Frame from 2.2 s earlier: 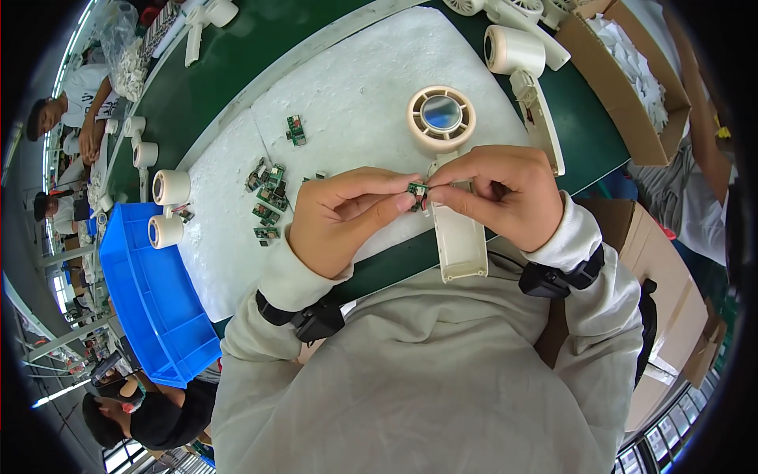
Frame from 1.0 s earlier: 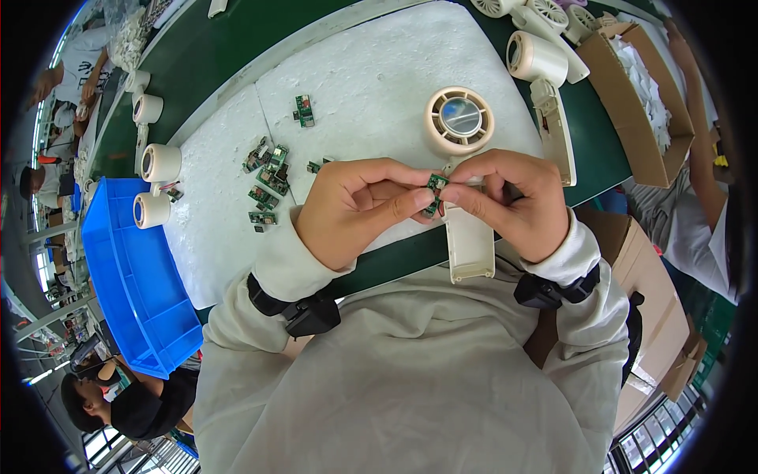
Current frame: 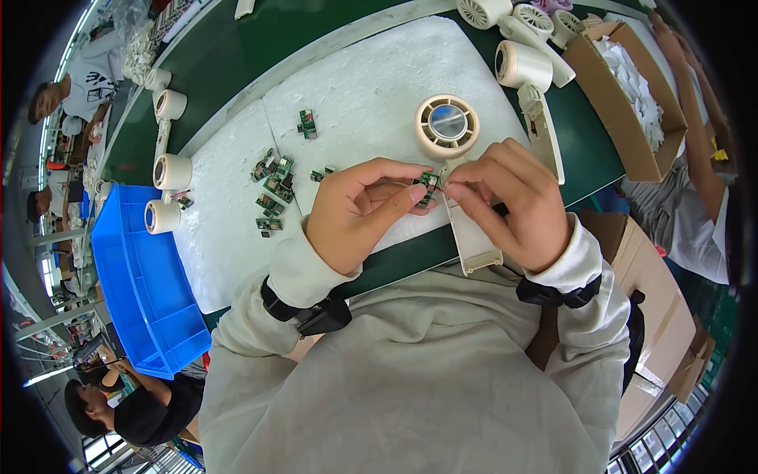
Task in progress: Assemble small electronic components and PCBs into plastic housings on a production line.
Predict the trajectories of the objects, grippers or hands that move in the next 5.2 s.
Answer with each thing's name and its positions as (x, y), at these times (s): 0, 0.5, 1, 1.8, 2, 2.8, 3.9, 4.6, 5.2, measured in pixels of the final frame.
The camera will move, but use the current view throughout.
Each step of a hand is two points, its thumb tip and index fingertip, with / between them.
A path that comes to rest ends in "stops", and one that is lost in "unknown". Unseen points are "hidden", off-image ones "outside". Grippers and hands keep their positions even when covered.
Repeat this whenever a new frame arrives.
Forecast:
cream handheld fan housing: (458, 180) (455, 181) (454, 178) (455, 181) (471, 175) (496, 225) (481, 207) outside outside
small green circuit board: (426, 186) (427, 185) (431, 184) (433, 188) (455, 188) (481, 252) hidden outside outside
left hand: (416, 195)/(425, 175) (414, 198)/(427, 172) (409, 197)/(426, 170) (414, 202)/(431, 177) (417, 202)/(438, 179) (410, 254)/(426, 229) (400, 249)/(409, 212) (312, 248)/(295, 224) (319, 251)/(300, 231)
right hand: (456, 202)/(458, 188) (457, 191)/(455, 178) (456, 194)/(455, 181) (462, 198)/(458, 187) (469, 201)/(465, 190) (459, 245)/(454, 232) (447, 234)/(451, 222) outside outside

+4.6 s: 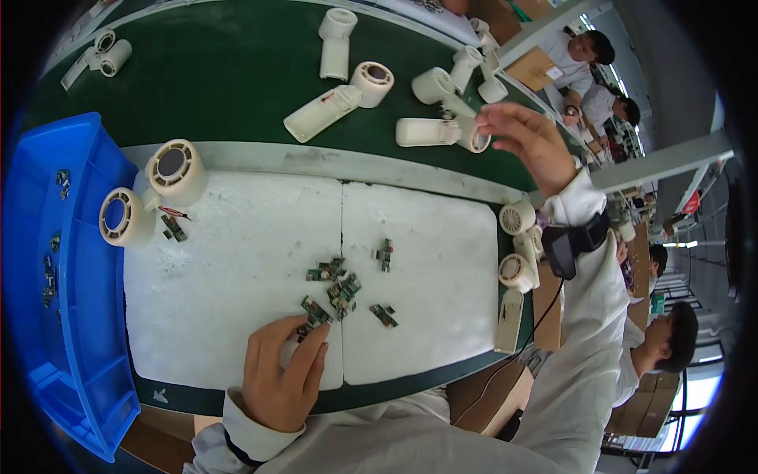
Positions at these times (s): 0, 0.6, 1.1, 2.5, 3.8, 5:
cream handheld fan housing: hidden (519, 93) (553, 166) (415, 279) (434, 298) (433, 309)
small green circuit board: (306, 331) (306, 330) (306, 329) (351, 352) (414, 311) (424, 320)
left hand: (320, 353)/(324, 331) (327, 357)/(328, 340) (317, 354)/(320, 336) (346, 362)/(353, 342) (401, 323)/(416, 297) (406, 329)/(422, 311)
right hand: (511, 116)/(492, 109) (506, 104)/(523, 95) (562, 192)/(572, 169) (415, 285)/(420, 256) (419, 323)/(416, 309) (429, 329)/(428, 318)

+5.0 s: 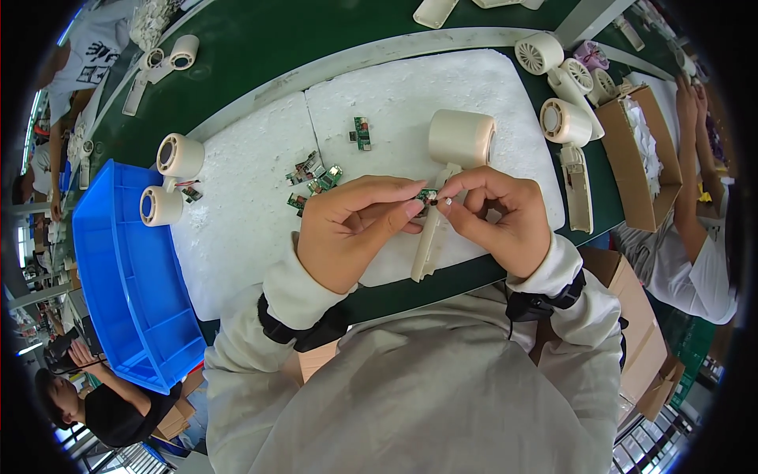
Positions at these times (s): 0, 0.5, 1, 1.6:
small green circuit board: (426, 198) (425, 201) (424, 214) (417, 198)
left hand: (406, 213)/(421, 188) (406, 216)/(420, 192) (406, 226)/(420, 204) (403, 213)/(414, 189)
right hand: (450, 211)/(444, 197) (447, 214)/(445, 197) (439, 221)/(442, 204) (441, 229)/(425, 211)

